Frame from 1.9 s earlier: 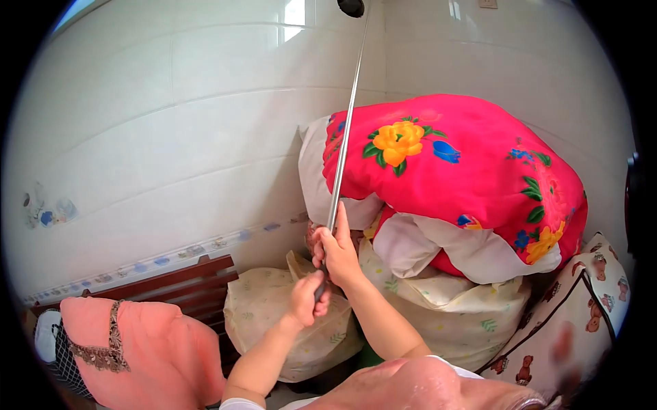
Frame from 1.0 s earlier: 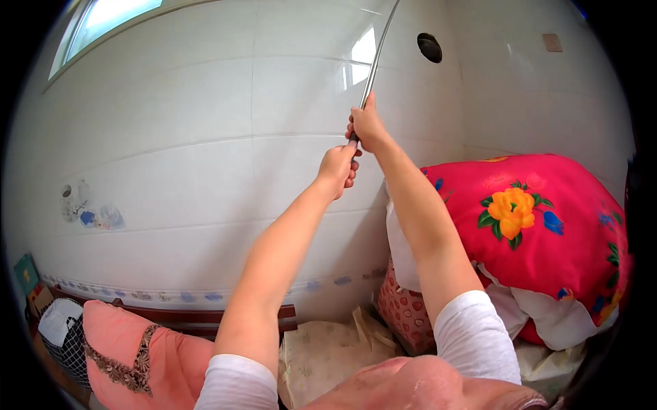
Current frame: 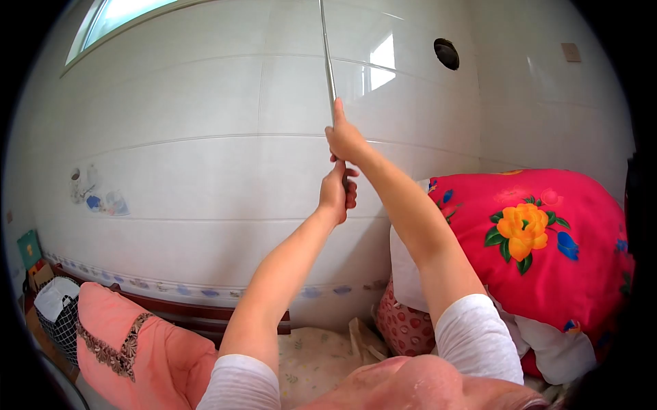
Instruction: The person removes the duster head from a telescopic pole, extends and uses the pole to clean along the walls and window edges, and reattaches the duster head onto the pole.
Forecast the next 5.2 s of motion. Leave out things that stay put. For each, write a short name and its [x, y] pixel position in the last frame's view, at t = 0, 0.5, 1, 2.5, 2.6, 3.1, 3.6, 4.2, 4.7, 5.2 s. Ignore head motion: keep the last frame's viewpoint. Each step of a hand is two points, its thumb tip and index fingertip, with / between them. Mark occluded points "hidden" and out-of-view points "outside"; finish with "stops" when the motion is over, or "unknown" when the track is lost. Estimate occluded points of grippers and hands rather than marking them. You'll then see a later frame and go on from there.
telescopic metal duster pole: [332, 84] [376, 129] [399, 141] [287, 215] [290, 217] [251, 187] [172, 155] [126, 145] [170, 152] [129, 209]
left hand: [340, 155]/[353, 176] [361, 220]/[366, 236] [360, 233]/[359, 248] [232, 398]/[232, 401] [251, 396]/[253, 400] [241, 347]/[246, 358] [167, 260]/[177, 283] [131, 224]/[139, 244] [162, 244]/[170, 267] [138, 314]/[149, 330]
right hand: [330, 129]/[342, 102] [360, 192]/[376, 171] [365, 206]/[387, 191] [239, 365]/[250, 348] [242, 355]/[253, 340] [223, 289]/[242, 264] [167, 200]/[185, 180] [126, 174]/[141, 154] [164, 186]/[183, 165] [120, 260]/[132, 235]

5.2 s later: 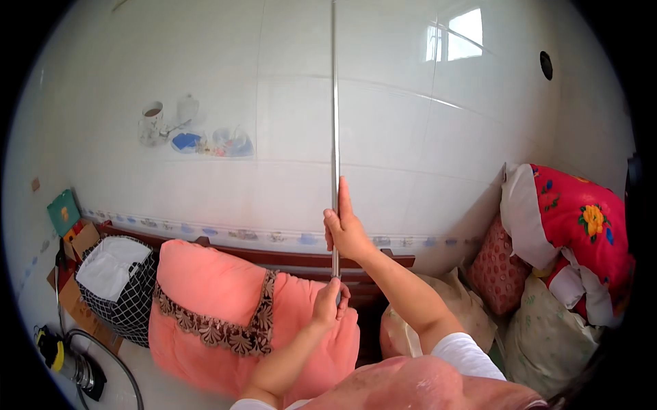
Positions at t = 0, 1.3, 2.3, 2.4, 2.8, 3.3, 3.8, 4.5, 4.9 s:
telescopic metal duster pole: [336, 149] [367, 278] [235, 299] [271, 283] [371, 289] [271, 369] [153, 326] [119, 174] [116, 114]
left hand: [333, 278]/[346, 295] outside outside outside outside outside outside [116, 290]/[122, 302] [110, 176]/[114, 199]
right hand: [328, 215]/[345, 182] outside/[359, 377] outside/[265, 403] outside/[292, 404] outside/[340, 395] outside/[264, 402] [144, 384]/[158, 369] [103, 246]/[113, 223] [116, 151]/[127, 127]

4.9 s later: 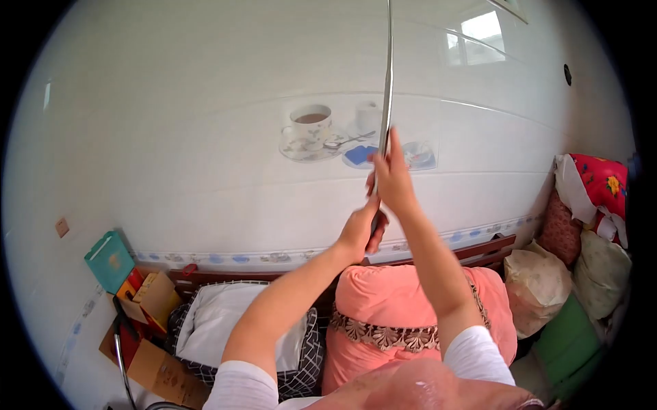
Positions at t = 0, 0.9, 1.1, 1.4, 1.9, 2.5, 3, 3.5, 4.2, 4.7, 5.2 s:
telescopic metal duster pole: [387, 108] [266, 70] [248, 78] [246, 87] [351, 112] [317, 121] [221, 164] [347, 165] [278, 214] [165, 269] outside
left hand: [373, 192]/[381, 225] [280, 136]/[292, 153] [261, 142]/[272, 159] [277, 156]/[292, 171] [357, 216]/[370, 237] [319, 264]/[335, 287] [249, 306]/[271, 325] [335, 332]/[348, 349] [296, 384]/[311, 398] outside unknown
right hand: [377, 158]/[393, 129] [268, 93]/[279, 70] [249, 100]/[260, 76] [254, 119]/[260, 91] [349, 151]/[358, 118] [307, 136]/[327, 104] [218, 186]/[235, 148] [335, 202]/[356, 164] [264, 268]/[286, 220] [151, 306]/[170, 254] [139, 382]/[189, 282]

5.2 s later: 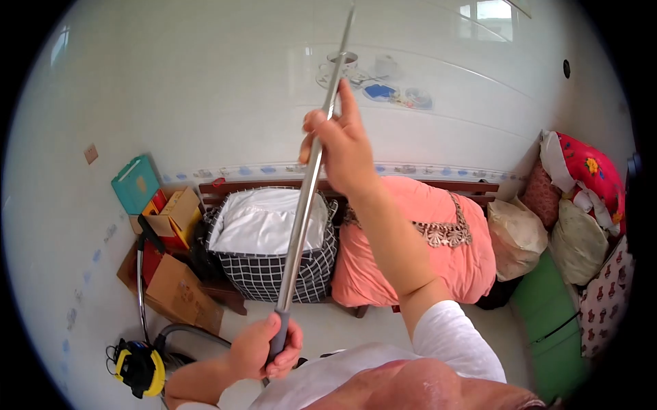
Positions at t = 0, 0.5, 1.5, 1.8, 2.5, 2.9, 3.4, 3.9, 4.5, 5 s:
telescopic metal duster pole: [323, 123] [481, 124] hidden hidden hidden hidden [381, 103] [304, 59] [217, 80] [210, 76]
left hand: [268, 313]/[297, 345] [470, 273]/[496, 320] unknown
right hand: [314, 119]/[338, 89] [458, 30]/[452, 24] unknown

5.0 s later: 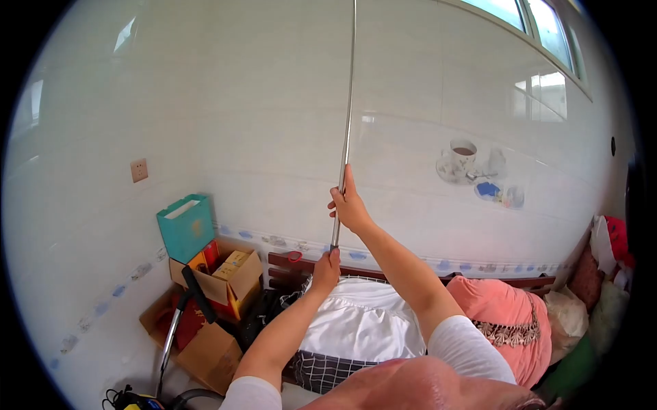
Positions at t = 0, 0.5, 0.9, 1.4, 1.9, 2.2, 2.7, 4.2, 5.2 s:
telescopic metal duster pole: [347, 135] [362, 102] [349, 92] [295, 84] [238, 92] [231, 101] [300, 111] [321, 143] [239, 172]
left hand: [335, 248]/[337, 261] [358, 171]/[359, 189] [345, 152]/[347, 167] [292, 130]/[296, 143] [243, 131]/[250, 143] [237, 140]/[245, 151] [293, 197]/[294, 205] [294, 269]/[294, 274] [257, 294]/[260, 300]
right hand: [333, 192]/[349, 166] [356, 122]/[365, 106] [345, 108]/[353, 92] [294, 92]/[304, 77] [239, 98]/[248, 82] [231, 110]/[239, 94] [291, 118]/[304, 104] [298, 181]/[307, 171] [231, 212]/[237, 205]

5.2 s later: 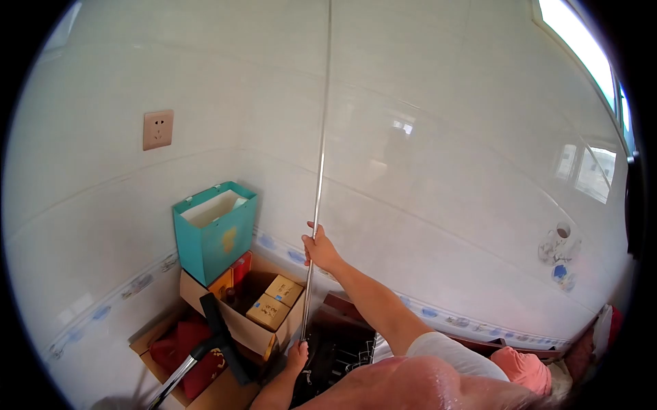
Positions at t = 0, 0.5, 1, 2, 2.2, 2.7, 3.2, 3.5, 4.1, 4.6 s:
telescopic metal duster pole: [320, 174] [392, 203] [412, 222] [146, 169] [150, 113] outside hidden hidden hidden hidden
left hand: [305, 343]/[306, 348] [321, 383]/[317, 384] outside outside [166, 360]/[185, 371] [168, 86]/[179, 115] outside unknown
right hand: [303, 238]/[309, 226] [362, 296]/[363, 280] [376, 370]/[372, 350] [155, 366]/[166, 318] [125, 267]/[148, 212] [188, 21]/[220, 1] unknown

